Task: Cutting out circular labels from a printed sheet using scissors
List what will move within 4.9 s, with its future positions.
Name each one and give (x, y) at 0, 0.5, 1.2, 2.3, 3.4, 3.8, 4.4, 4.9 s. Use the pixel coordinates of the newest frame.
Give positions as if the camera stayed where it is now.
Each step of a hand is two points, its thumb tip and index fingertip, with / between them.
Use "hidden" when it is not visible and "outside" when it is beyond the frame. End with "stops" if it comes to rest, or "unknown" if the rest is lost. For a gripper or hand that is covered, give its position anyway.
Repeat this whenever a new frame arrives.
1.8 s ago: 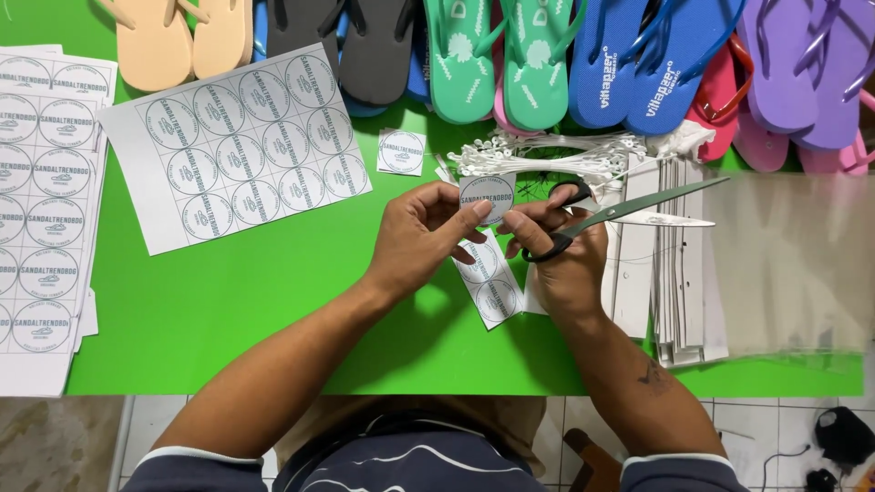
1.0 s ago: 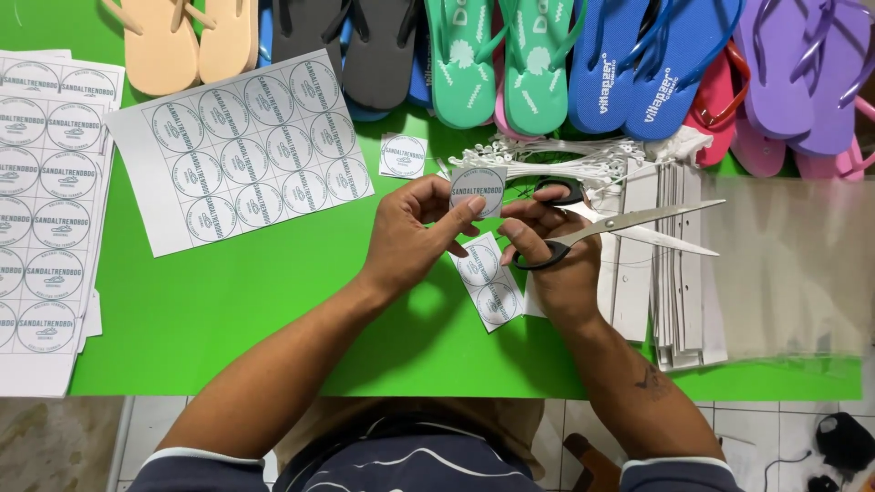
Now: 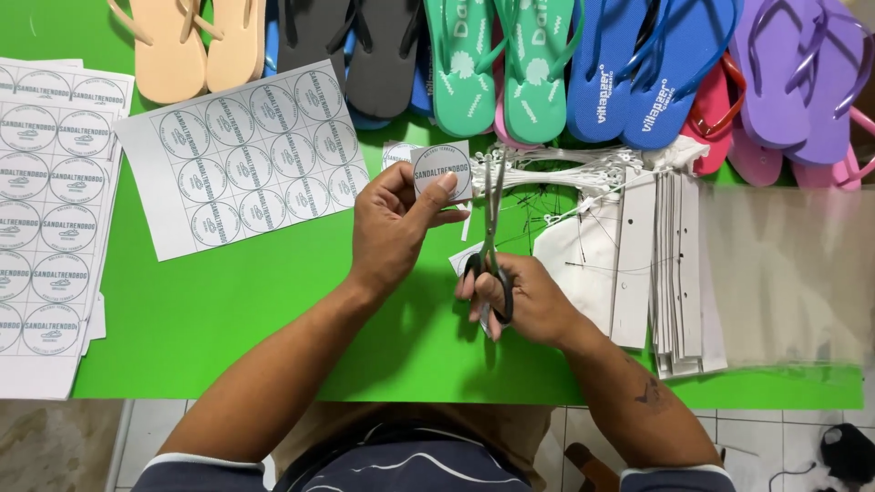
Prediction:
black-handled scissors: (489, 246) (477, 252) (531, 214) (546, 210) (595, 188) (614, 200) (581, 169) (595, 183)
square paper label with round logo: (442, 172) (440, 173) (396, 133) (408, 158) (416, 165) stops
printed paper label piece: (468, 261) (468, 261) (468, 261) (468, 261) (485, 278) (495, 215) (504, 205) (484, 194)
left hand: (446, 180)/(440, 194) (448, 179)/(442, 191) (412, 148)/(381, 121) (415, 166)/(401, 153) (472, 274)/(462, 259) (487, 229)/(463, 184) (491, 213)/(480, 210) (485, 197)/(475, 206)
right hand: (473, 275)/(463, 294) (459, 281)/(460, 303) (511, 233)/(485, 254) (521, 230)/(495, 248) (562, 190)/(531, 212) (522, 214)/(547, 193) (536, 202)/(578, 187) (543, 200)/(560, 183)

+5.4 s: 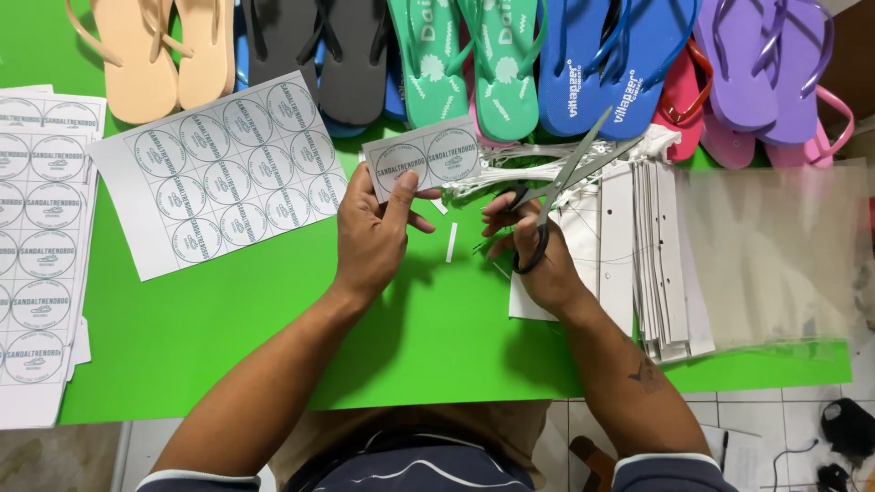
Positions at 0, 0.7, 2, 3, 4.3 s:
black-handled scissors: (554, 193) (461, 250) (454, 241) stops
printed paper label piece: (422, 159) (391, 137) (427, 169) stops
left hand: (410, 169)/(412, 167) (381, 157)/(383, 160) (416, 183)/(416, 180) stops
right hand: (531, 215)/(486, 209) (456, 285)/(462, 300) (446, 279)/(456, 297) stops

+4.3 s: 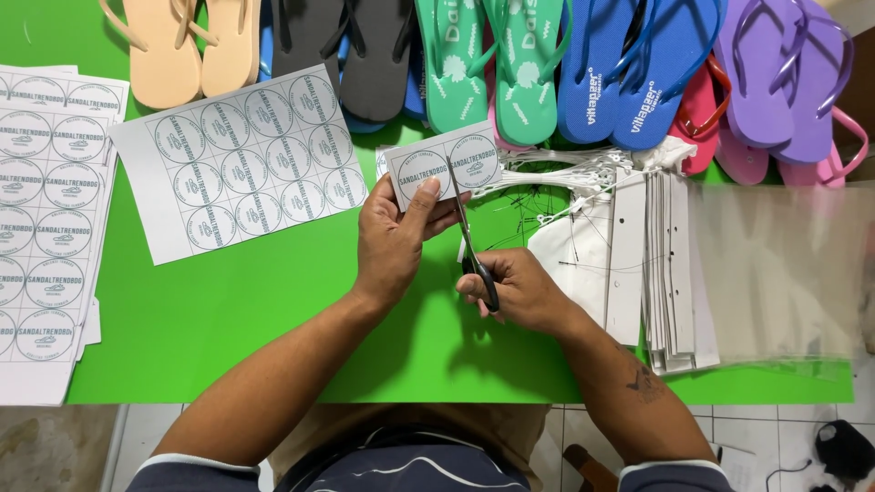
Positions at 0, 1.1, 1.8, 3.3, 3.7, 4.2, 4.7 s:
black-handled scissors: (466, 238) (463, 246) (463, 245) (465, 241) (457, 267) (573, 205) (577, 182)
printed paper label piece: (443, 167) (438, 175) (440, 180) (452, 190) (405, 160) (474, 209) (506, 202)
square paper label with round logo: hidden hidden hidden hidden hidden (443, 229) (472, 263)
left hand: (434, 177)/(434, 175) (427, 168)/(424, 178) (432, 171)/(428, 183) (442, 178)/(437, 186) (407, 162)/(377, 147) (473, 211)/(452, 199) (485, 275)/(470, 267)
right hand: (455, 277)/(470, 298) (451, 286)/(468, 301) (451, 285)/(468, 302) (455, 280)/(472, 305) (453, 308)/(479, 315) (503, 225)/(537, 204) (531, 199)/(569, 191)

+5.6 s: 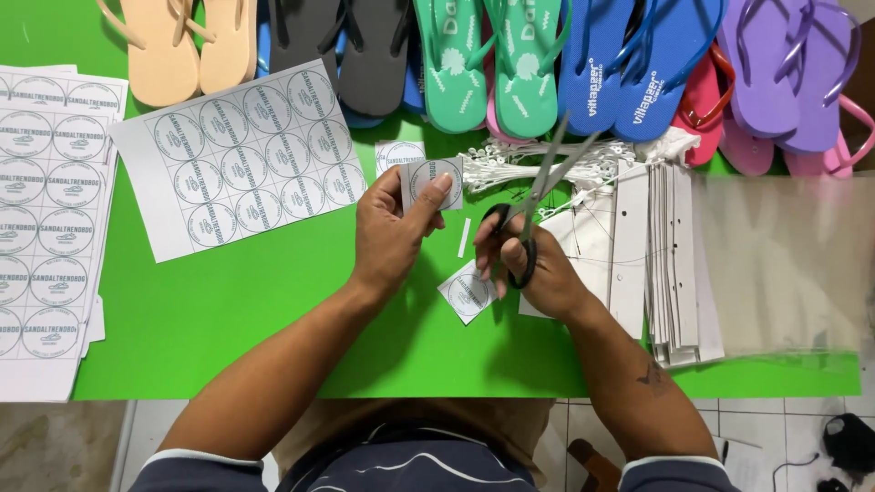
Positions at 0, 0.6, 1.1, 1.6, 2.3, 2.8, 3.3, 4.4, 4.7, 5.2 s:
black-handled scissors: (530, 209) (470, 242) (469, 242) (468, 241) (467, 238) (468, 239) (468, 239) (467, 236) (468, 231) (533, 203)
right hand: (506, 236)/(473, 237) (454, 273)/(459, 299) (452, 270)/(458, 298) (450, 272)/(458, 300) (451, 272)/(457, 301) (449, 273)/(457, 301) (448, 272)/(457, 302) (449, 269)/(462, 300) (452, 266)/(467, 298) (528, 240)/(477, 249)

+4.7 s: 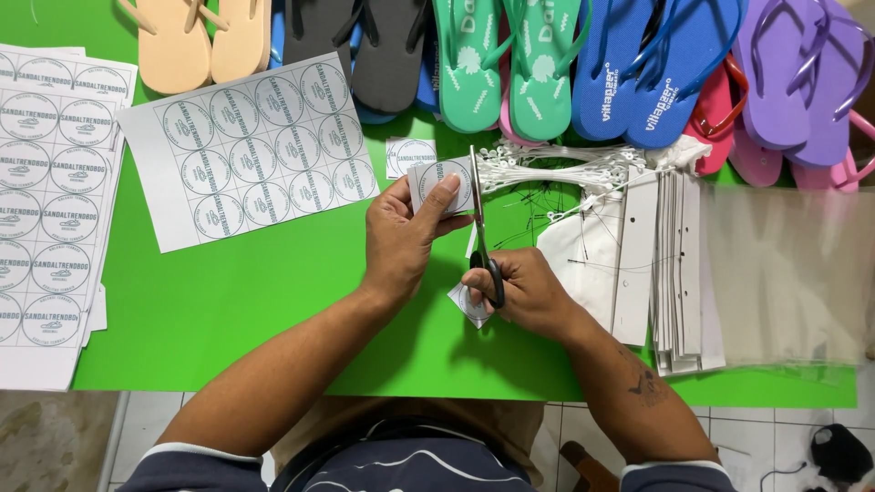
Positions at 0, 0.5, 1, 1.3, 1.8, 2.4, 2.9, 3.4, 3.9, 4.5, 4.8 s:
black-handled scissors: (480, 232) (547, 207) (612, 216) (609, 215) (593, 214) (519, 224) (482, 255) (481, 251) stops
printed paper label piece: (442, 186) (443, 187) (478, 209) (496, 242) (490, 207) (443, 162) (448, 172) stops
left hand: (454, 178)/(449, 181) (459, 179)/(453, 183) (491, 228)/(481, 220) (500, 263)/(499, 257) (488, 204)/(475, 211) (443, 171)/(439, 186) (443, 180)/(438, 198) stops
right hand: (463, 267)/(475, 299) (542, 244)/(487, 251) (520, 218)/(542, 204) (511, 220)/(543, 201) (502, 226)/(535, 207) (508, 256)/(468, 266) (463, 283)/(466, 302) (461, 279)/(471, 302) (463, 277)/(472, 302) (462, 278)/(471, 305) (461, 280)/(471, 309)

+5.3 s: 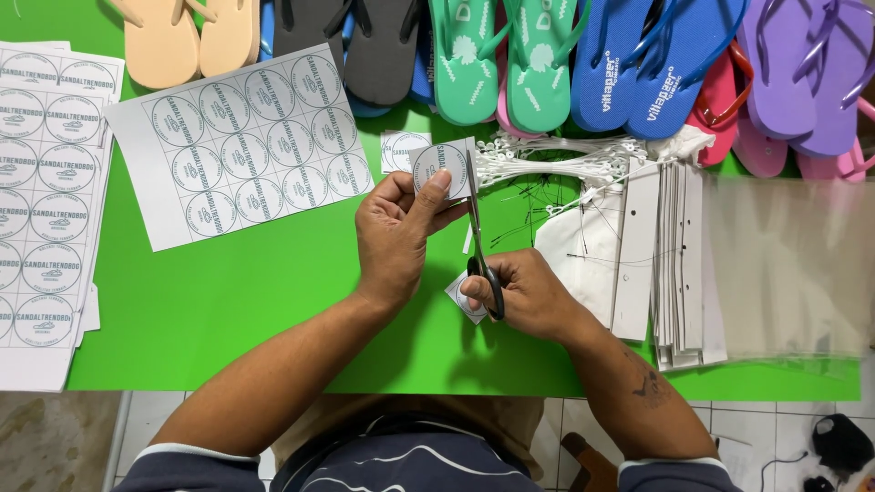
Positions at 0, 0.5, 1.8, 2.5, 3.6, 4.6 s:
black-handled scissors: (477, 242) (477, 242) (470, 244) (472, 242) (475, 241) (578, 209)
printed paper label piece: (443, 169) (442, 169) (431, 179) (435, 183) (439, 187) (476, 215)
left hand: (440, 176)/(435, 195) (441, 174)/(435, 194) (437, 166)/(433, 182) (442, 170)/(438, 183) (448, 176)/(444, 189) (494, 219)/(481, 214)
right hand: (456, 278)/(472, 307) (457, 278)/(474, 307) (445, 285)/(466, 311) (446, 285)/(466, 309) (450, 280)/(470, 304) (509, 219)/(545, 202)

